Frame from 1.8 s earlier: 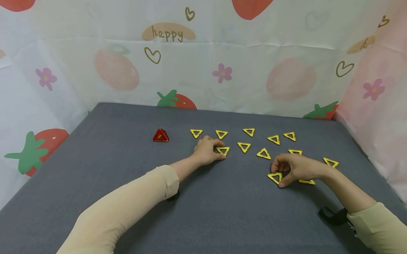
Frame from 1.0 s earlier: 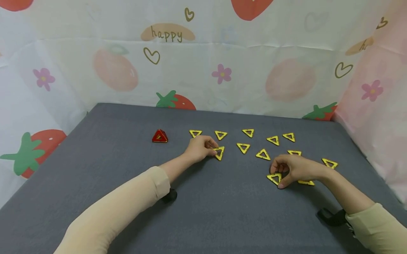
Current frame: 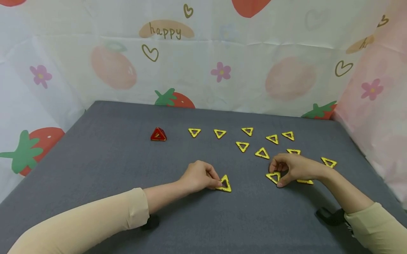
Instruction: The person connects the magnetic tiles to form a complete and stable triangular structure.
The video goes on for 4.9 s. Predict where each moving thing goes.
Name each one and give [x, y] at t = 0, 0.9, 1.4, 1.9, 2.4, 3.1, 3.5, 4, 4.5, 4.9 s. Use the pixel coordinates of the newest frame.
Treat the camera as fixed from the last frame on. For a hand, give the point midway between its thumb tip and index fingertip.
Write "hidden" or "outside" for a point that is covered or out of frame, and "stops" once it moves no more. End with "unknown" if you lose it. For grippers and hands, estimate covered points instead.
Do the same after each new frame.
yellow and red triangular magnetic tile: [274, 177] [274, 177] [274, 177] [275, 177] [267, 167] [249, 172] [240, 180] [235, 184] [232, 186] [230, 184]
right hand: [266, 176] [267, 176] [266, 176] [266, 175] [262, 165] [244, 166] [235, 173] [230, 177] [227, 179] [225, 182]

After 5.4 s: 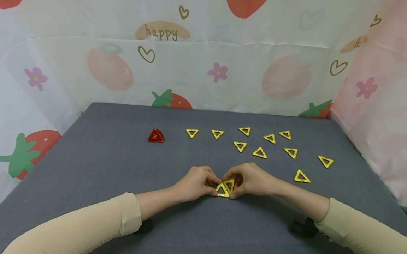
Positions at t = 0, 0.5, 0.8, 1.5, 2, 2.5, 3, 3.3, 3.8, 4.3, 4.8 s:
left hand: [217, 184] [215, 186] [213, 188] [212, 182] [200, 135] [193, 124] [191, 130] [191, 131] [192, 131] [191, 132] [196, 131]

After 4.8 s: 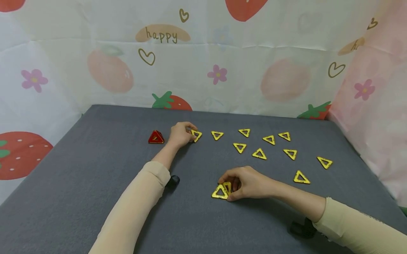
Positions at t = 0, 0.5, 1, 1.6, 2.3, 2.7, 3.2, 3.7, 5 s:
yellow and red triangular magnetic tile: [196, 135] [207, 144] [210, 168] [211, 183] [214, 184] [215, 185] [217, 186] [218, 187] [218, 189]
left hand: [196, 133] [205, 142] [209, 163] [211, 179] [213, 182] [213, 182] [215, 184] [216, 186] [216, 187]

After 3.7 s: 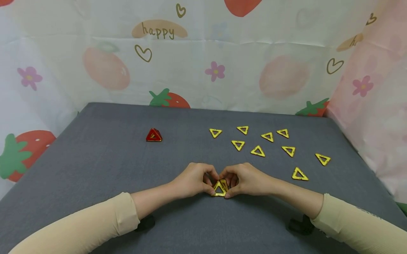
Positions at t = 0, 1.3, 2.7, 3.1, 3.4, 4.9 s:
right hand: [217, 185] [217, 185] [214, 129] [210, 132] [211, 132] [212, 127]

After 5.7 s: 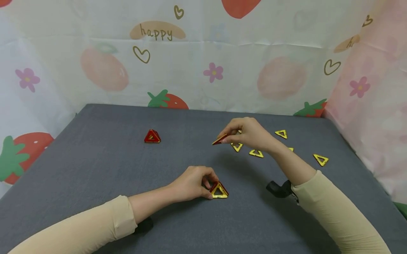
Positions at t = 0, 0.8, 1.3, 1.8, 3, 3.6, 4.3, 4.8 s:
yellow and red triangular magnetic tile: [220, 140] [221, 185] [219, 192] [218, 192] [218, 192] [218, 192] [217, 190] [210, 177]
left hand: [213, 187] [213, 187] [212, 186] [211, 185] [212, 190] [212, 189] [211, 188] [205, 175]
right hand: [217, 140] [222, 180] [218, 188] [217, 188] [220, 191] [220, 191] [219, 189] [212, 176]

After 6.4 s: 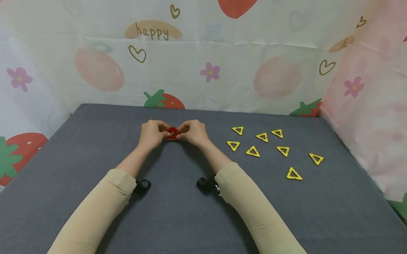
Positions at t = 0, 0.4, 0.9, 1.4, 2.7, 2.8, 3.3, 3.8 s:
left hand: [170, 131] [170, 133] [170, 134] [170, 134] [210, 132] [215, 133] [231, 139] [232, 142]
right hand: [177, 134] [176, 136] [177, 136] [177, 136] [221, 126] [230, 129] [266, 149] [281, 164]

